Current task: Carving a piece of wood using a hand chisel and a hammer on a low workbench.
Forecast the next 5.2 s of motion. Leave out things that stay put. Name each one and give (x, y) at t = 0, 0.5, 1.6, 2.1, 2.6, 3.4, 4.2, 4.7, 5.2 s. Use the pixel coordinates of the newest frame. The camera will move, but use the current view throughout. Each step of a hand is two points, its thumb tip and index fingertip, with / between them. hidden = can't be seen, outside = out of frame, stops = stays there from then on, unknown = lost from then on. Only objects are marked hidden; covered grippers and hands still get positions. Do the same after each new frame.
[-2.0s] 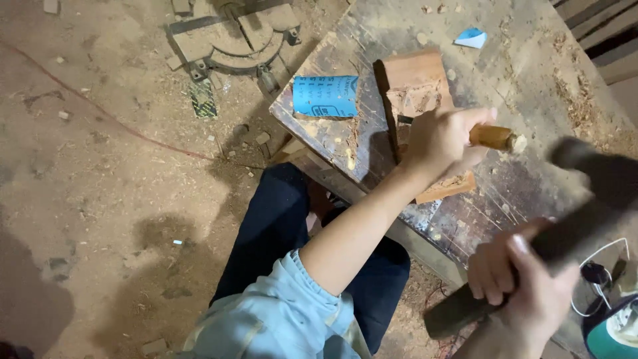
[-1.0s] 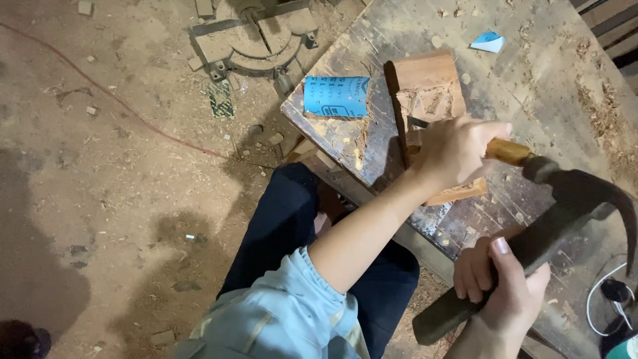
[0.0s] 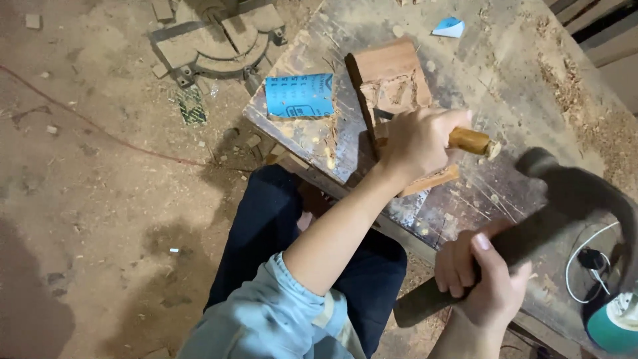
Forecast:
wood-handled chisel: (438, 132) (434, 132) (440, 124) (421, 133) (416, 146) (421, 126) (418, 123) (417, 120) (425, 119)
claw hammer: (518, 244) (535, 279) (457, 288) (477, 344) (471, 332) (504, 301) (484, 240) (468, 240) (486, 243)
left hand: (455, 131)/(459, 133) (462, 131)/(458, 132) (456, 127)/(467, 132) (443, 141)/(433, 150) (432, 153)/(450, 142) (453, 134)/(445, 131) (450, 114)/(437, 132) (443, 120)/(446, 122) (446, 127)/(449, 128)
right hand: (473, 238)/(469, 241) (496, 256)/(493, 263) (424, 283)/(423, 291) (462, 327)/(461, 328) (457, 316)/(453, 323) (470, 293)/(467, 301) (451, 233)/(446, 234) (441, 237)/(439, 236) (451, 237)/(449, 244)

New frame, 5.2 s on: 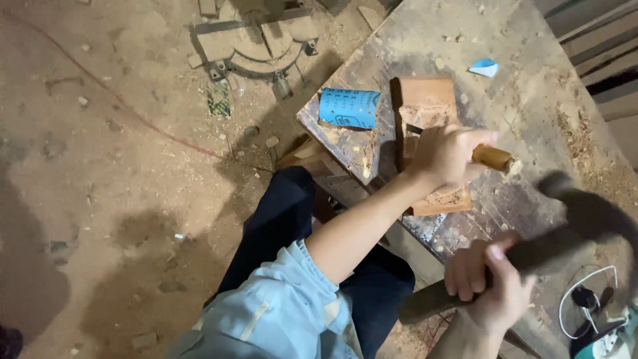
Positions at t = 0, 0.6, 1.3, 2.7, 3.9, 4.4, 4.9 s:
wood-handled chisel: (464, 148) (459, 150) (456, 156) (461, 161) (460, 155) stops
claw hammer: (520, 259) (507, 260) (510, 276) (543, 295) (524, 267) (565, 305) (543, 277)
left hand: (481, 157)/(485, 158) (483, 158)/(492, 145) (468, 163)/(473, 168) (487, 163)/(493, 162) (486, 161)/(493, 157) (486, 157)/(496, 145) (493, 161)/(495, 150)
right hand: (488, 251)/(486, 257) (488, 255)/(487, 257) (488, 265)/(485, 272) (513, 279)/(509, 287) (505, 253)/(505, 263) (529, 281)/(526, 290) (505, 262)/(503, 269)

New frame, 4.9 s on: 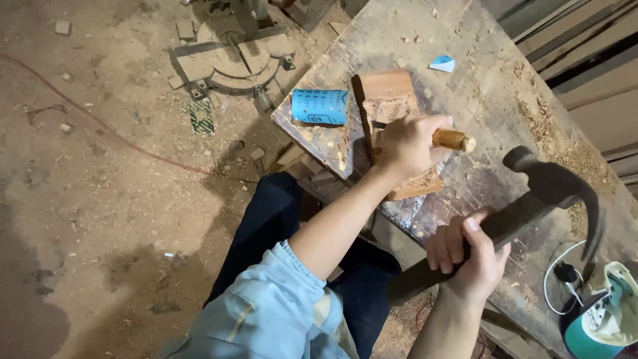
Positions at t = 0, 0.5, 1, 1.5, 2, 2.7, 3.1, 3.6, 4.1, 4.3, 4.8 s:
wood-handled chisel: (424, 135) (424, 134) (426, 142) (412, 152) (415, 130) (433, 129) (432, 129) (429, 140) (435, 125) (433, 132) (431, 131)
claw hammer: (496, 231) (498, 234) (473, 187) (458, 185) (449, 173) (439, 175) (448, 180) (477, 220) (492, 222) (477, 223) (486, 226)
left hand: (453, 140)/(453, 130) (447, 140)/(453, 124) (439, 156)/(443, 148) (426, 164)/(427, 159) (437, 143)/(440, 132) (452, 140)/(455, 130) (447, 142)/(451, 133) (454, 145)/(448, 142) (451, 129)/(452, 135) (444, 134)/(442, 143) (442, 135)/(445, 144)
right hand: (464, 223)/(462, 229) (467, 226)/(464, 229) (482, 164)/(465, 188) (466, 163)/(456, 171) (471, 152)/(451, 159) (435, 149)/(440, 155) (447, 159)/(445, 163) (495, 200)/(478, 202) (502, 208)/(490, 209) (489, 200)/(477, 212) (497, 201)/(487, 208)

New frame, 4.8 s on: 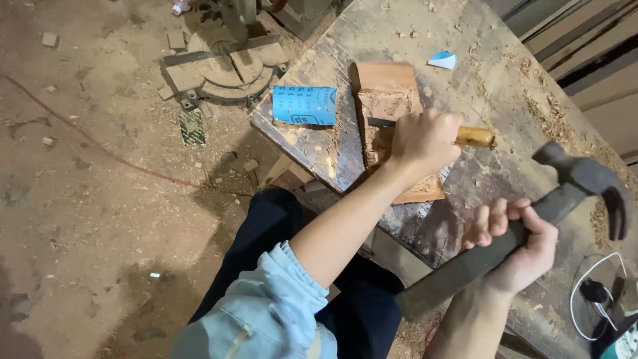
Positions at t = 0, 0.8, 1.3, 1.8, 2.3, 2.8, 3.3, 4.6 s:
wood-handled chisel: (434, 131) (427, 126) (425, 129) (421, 127) (419, 135) (419, 131) (420, 138) (428, 140)
claw hammer: (508, 242) (515, 237) (498, 229) (487, 227) (492, 235) (511, 239) (483, 230) (498, 266)
left hand: (446, 134)/(450, 144) (443, 132)/(445, 147) (443, 137)/(441, 145) (447, 136)/(438, 144) (440, 138)/(436, 147) (433, 137)/(435, 149) (441, 143)/(439, 149) (465, 144)/(455, 146)
right hand: (520, 210)/(509, 220) (520, 208)/(508, 220) (505, 201)/(493, 210) (497, 201)/(485, 215) (507, 206)/(494, 221) (516, 215)/(504, 226) (491, 205)/(479, 216) (517, 241)/(502, 242)

